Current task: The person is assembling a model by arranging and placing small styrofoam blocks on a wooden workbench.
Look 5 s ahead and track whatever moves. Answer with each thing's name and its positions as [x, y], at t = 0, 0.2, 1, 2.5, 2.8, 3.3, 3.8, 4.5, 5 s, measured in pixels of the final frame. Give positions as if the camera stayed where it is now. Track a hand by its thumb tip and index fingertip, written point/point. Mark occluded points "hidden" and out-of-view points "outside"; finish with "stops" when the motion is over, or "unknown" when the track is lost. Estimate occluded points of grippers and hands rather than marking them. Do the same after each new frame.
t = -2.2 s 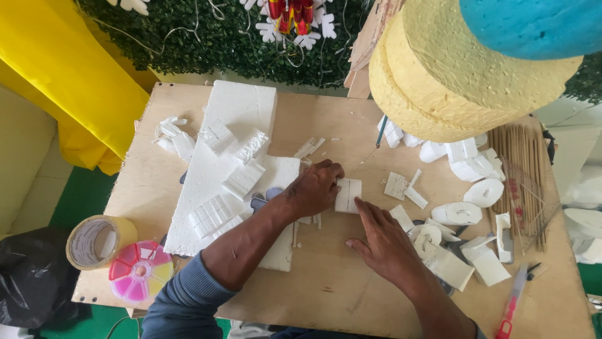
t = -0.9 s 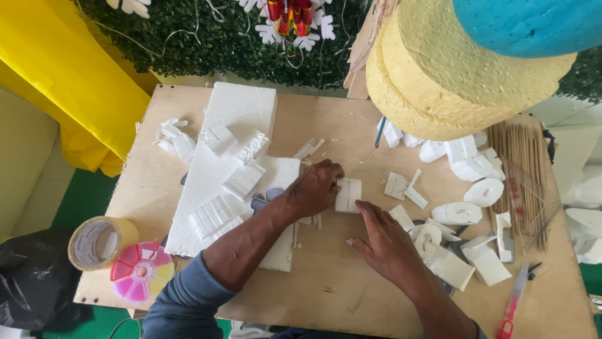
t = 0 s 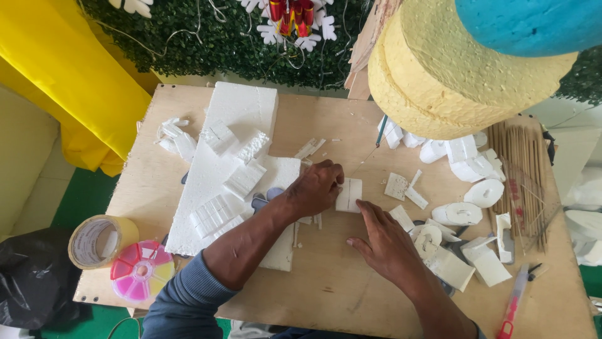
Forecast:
left hand: [336, 186]/[337, 185] [336, 189]/[337, 184] [338, 191]/[338, 184] [338, 193]/[339, 183] [337, 193]/[339, 183] [337, 193]/[340, 183] [337, 194]/[339, 182] [337, 211]/[341, 181] [336, 209]/[341, 180]
right hand: [350, 239]/[358, 202] [350, 239]/[358, 201] [350, 239]/[358, 201] [353, 241]/[356, 217] [352, 241]/[355, 214] [351, 240]/[354, 213] [351, 240]/[354, 212] [352, 237]/[352, 211] [353, 237]/[354, 216]

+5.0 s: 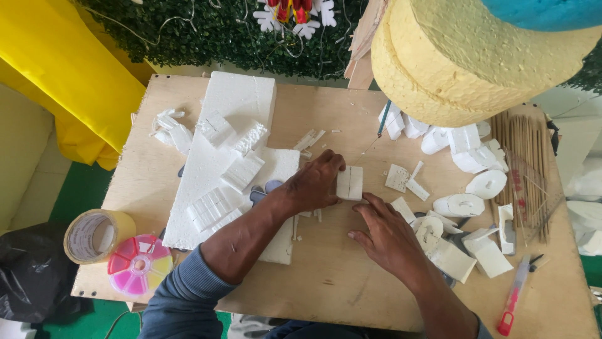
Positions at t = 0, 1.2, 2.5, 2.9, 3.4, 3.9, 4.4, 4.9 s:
left hand: [336, 202]/[341, 172] [336, 199]/[341, 170] [337, 198]/[341, 169] [338, 201]/[341, 169] [338, 201]/[341, 169] [338, 200]/[341, 168] [337, 198]/[350, 160] [338, 194]/[349, 164]

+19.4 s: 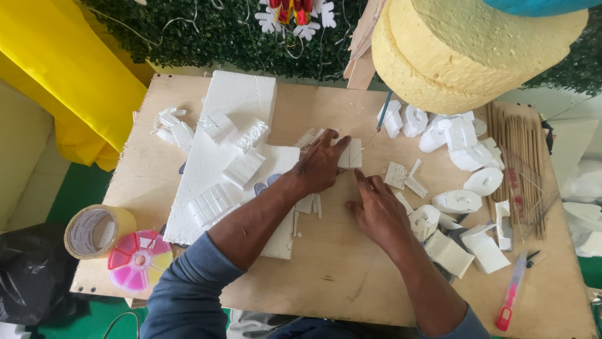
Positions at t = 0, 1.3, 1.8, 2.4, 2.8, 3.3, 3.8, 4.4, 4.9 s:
small white styrofoam letter block: [343, 154] [345, 150] [340, 145] [320, 125] [311, 160] [358, 227] [370, 205] [375, 205] [366, 217]
small white styrofoam letter block: [356, 153] [356, 149] [353, 145] [334, 122] [332, 161] [376, 224] [404, 211] [404, 208] [396, 215]
left hand: [341, 169]/[348, 141] [340, 164]/[348, 137] [335, 159]/[342, 132] [321, 143]/[319, 107] [308, 180]/[315, 135] [342, 246]/[369, 204] [348, 226]/[374, 178] [353, 226]/[376, 180] [354, 227]/[364, 196]
right hand: [351, 203]/[357, 171] [353, 197]/[359, 167] [356, 200]/[361, 174] [364, 200]/[366, 178] [363, 217]/[361, 203] [371, 239]/[379, 195] [404, 219]/[401, 185] [416, 207]/[401, 172] [404, 220]/[389, 181]

